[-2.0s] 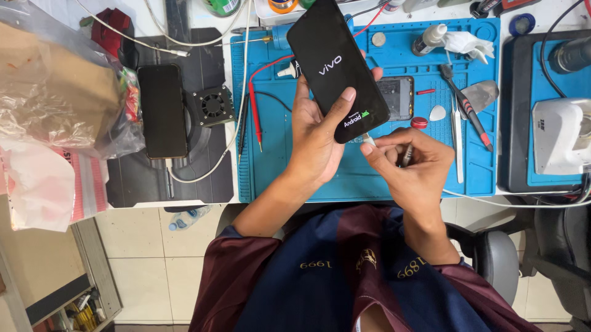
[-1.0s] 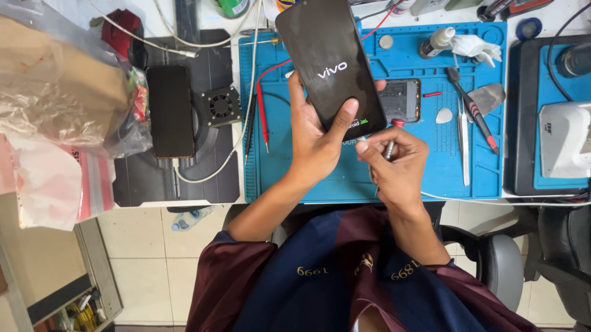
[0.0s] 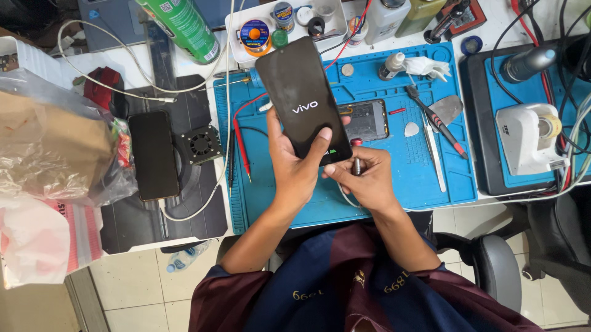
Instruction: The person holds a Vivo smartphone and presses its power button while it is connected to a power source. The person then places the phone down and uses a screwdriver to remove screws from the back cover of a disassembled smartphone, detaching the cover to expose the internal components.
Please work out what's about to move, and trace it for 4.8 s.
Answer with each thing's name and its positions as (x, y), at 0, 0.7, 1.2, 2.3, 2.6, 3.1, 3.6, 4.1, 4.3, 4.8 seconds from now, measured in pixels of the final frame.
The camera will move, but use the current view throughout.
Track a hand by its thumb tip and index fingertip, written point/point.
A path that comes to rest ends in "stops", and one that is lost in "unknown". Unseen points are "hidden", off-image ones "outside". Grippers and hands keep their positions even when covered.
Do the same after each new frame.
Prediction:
black Vivo smartphone: (303, 102) (293, 107) (291, 109) (301, 107) stops
left hand: (329, 129)/(297, 94) (334, 131)/(293, 108) (333, 134)/(291, 110) (341, 133)/(303, 111) stops

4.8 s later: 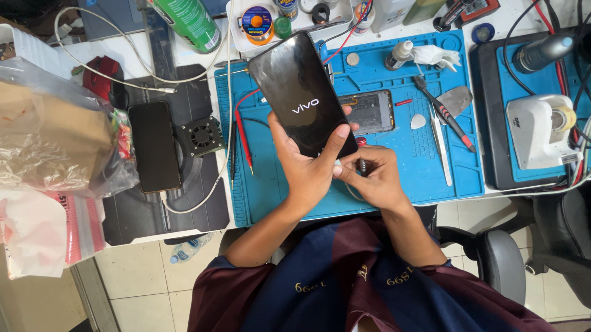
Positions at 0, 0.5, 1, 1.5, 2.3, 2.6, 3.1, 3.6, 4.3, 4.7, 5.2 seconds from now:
black Vivo smartphone: (303, 99) (304, 98) (314, 89) (314, 89) (319, 87) stops
left hand: (344, 126)/(304, 101) (345, 130)/(310, 99) (345, 133)/(318, 88) (347, 145)/(321, 89) (347, 145)/(306, 79) (347, 144)/(306, 78) (346, 145)/(302, 79) (346, 145)/(308, 81) (346, 145)/(312, 84) (347, 144)/(318, 89) (347, 144)/(316, 88)
right hand: (334, 170)/(338, 168) (335, 170)/(339, 169) (338, 163)/(343, 163) (341, 162)/(344, 164) (342, 161)/(347, 164) (343, 162)/(347, 165) (343, 162)/(347, 165) (344, 162)/(349, 165) (344, 161)/(348, 160) stops

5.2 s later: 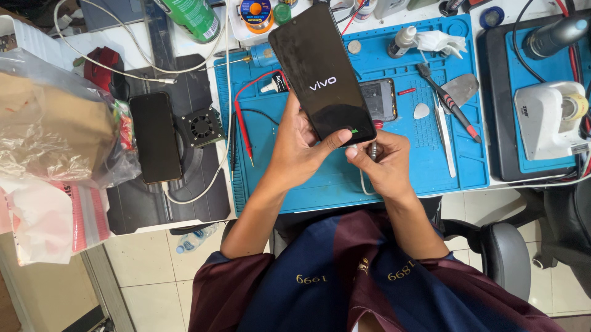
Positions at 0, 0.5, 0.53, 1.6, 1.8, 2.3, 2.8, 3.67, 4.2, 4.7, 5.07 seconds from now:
black Vivo smartphone: (322, 77) (322, 77) (321, 77) (317, 81) (316, 80) (310, 86) stops
left hand: (350, 133)/(318, 75) (350, 133)/(319, 77) (349, 133)/(319, 77) (345, 129)/(330, 91) (344, 128)/(324, 87) (353, 119)/(327, 95) (354, 119)/(329, 95) stops

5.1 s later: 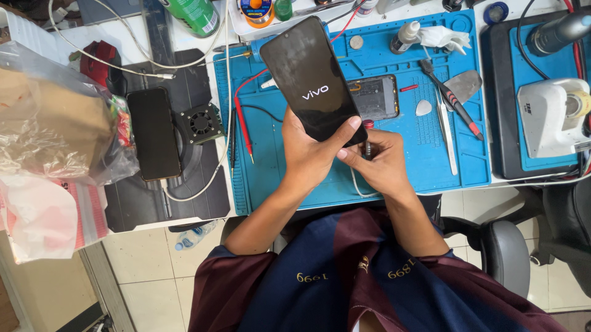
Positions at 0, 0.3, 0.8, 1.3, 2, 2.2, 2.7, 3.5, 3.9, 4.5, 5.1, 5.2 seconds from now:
black Vivo smartphone: (313, 85) (315, 86) (316, 87) (308, 84) (300, 81) (301, 80) stops
left hand: (355, 118)/(333, 96) (356, 118)/(334, 97) (356, 119)/(334, 97) (351, 116)/(328, 97) (342, 113)/(317, 93) (343, 112)/(319, 93) (345, 114)/(318, 91) (346, 113)/(321, 90) stops

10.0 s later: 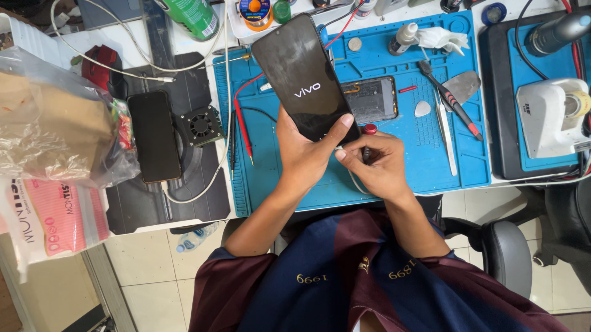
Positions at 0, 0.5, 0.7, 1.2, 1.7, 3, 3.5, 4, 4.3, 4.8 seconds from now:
left hand: (348, 117)/(321, 90) (347, 116)/(320, 89) (348, 116)/(321, 89) (348, 116)/(321, 89) (348, 116)/(321, 89) (348, 116)/(321, 91) (348, 116)/(321, 90) (348, 117)/(323, 91) (348, 116)/(321, 90) (321, 108)/(312, 80)

